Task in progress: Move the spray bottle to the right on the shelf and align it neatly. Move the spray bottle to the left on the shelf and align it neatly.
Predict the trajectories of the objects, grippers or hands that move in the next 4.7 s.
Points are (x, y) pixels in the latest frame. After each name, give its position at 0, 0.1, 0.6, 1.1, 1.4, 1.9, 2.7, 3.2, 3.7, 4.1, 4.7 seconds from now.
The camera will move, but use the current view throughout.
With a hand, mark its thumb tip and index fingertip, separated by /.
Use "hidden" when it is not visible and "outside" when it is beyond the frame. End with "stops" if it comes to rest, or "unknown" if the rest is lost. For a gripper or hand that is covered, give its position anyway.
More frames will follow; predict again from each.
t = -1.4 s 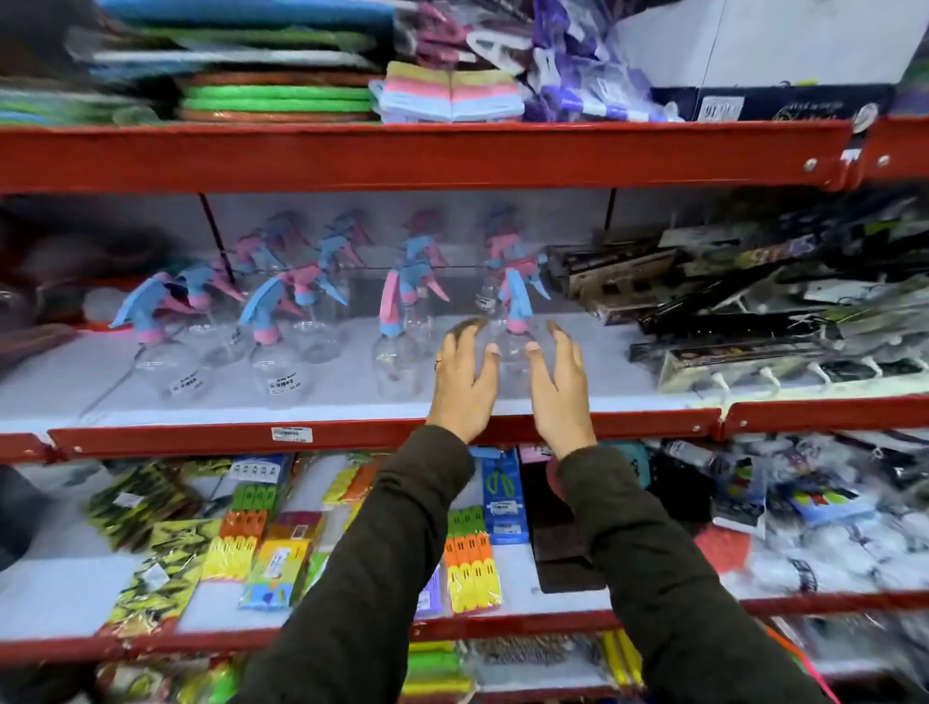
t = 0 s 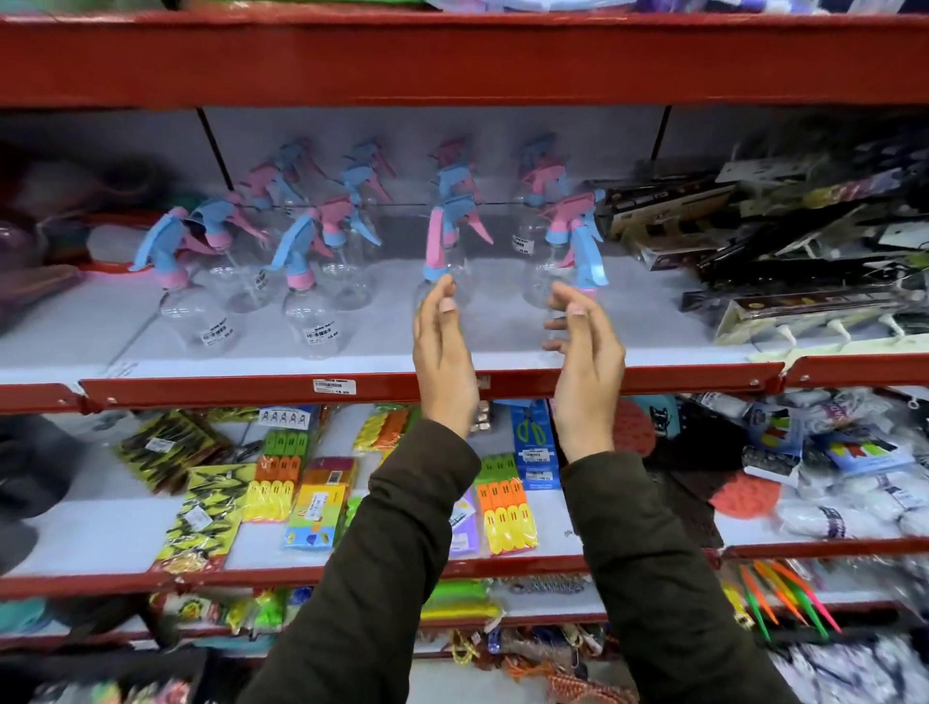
clear spray bottle with pink head: (437, 276) (437, 276) (439, 292) (449, 304) stops
clear spray bottle with blue head: (184, 290) (184, 290) (184, 290) (184, 290) (184, 290) (184, 290) (184, 290) (181, 292) (151, 311) (169, 314) (157, 315)
left hand: (448, 300)/(453, 280) (415, 304)/(416, 284) (404, 292)/(434, 290) (410, 302)/(421, 292) (345, 319)/(361, 295) (244, 274)/(287, 281) (198, 310)/(231, 291) (102, 268)/(160, 279) (90, 300)/(149, 302) (100, 324)/(137, 319) (95, 308)/(145, 305)
right hand: (576, 308)/(552, 289) (516, 305)/(494, 290) (465, 283)/(449, 286) (480, 310)/(469, 298) (436, 332)/(424, 316) (323, 293)/(314, 289) (295, 316)/(285, 307) (184, 292)/(186, 284) (129, 309)/(140, 312) (153, 314)/(166, 309) (159, 335)/(175, 317)

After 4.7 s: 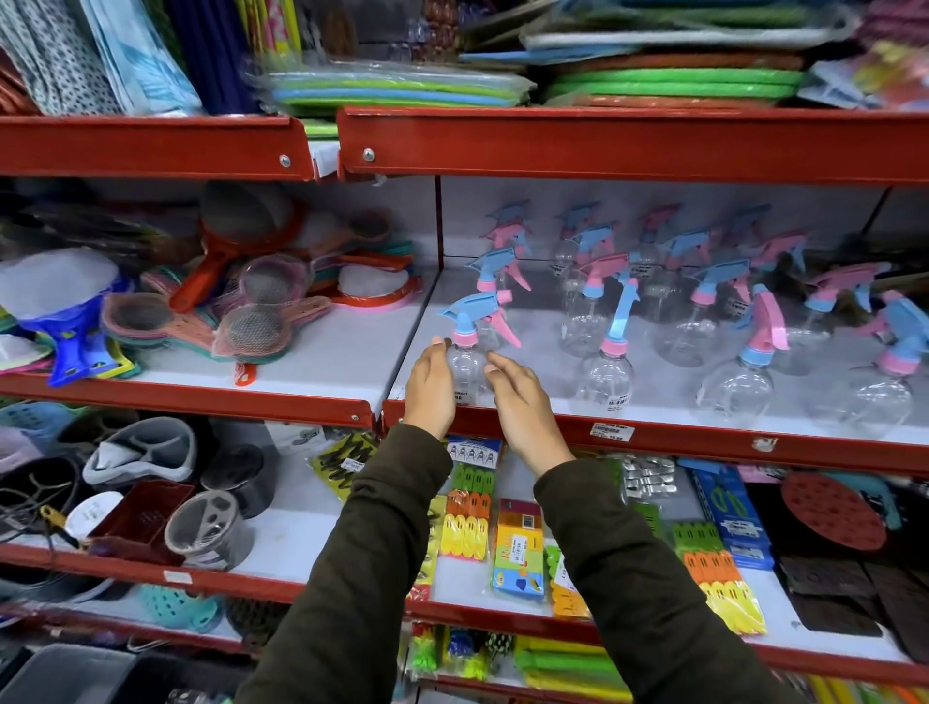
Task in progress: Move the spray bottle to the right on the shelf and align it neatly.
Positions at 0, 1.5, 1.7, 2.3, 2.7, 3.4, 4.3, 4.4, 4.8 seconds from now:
left hand: (438, 340)/(452, 340) (594, 332)/(592, 346) (595, 331)/(593, 344) (583, 358)/(581, 346) (742, 385)/(721, 374) (722, 354)/(712, 358) (791, 390)/(786, 371) (849, 402)/(844, 384) (926, 384)/(863, 374)
right hand: (491, 369)/(486, 353) (633, 370)/(621, 360) (633, 374)/(624, 360) (673, 391)/(655, 375) (806, 397)/(783, 376) (833, 381)/(780, 371) (893, 409)/(859, 392) outside/(914, 401) outside/(895, 376)

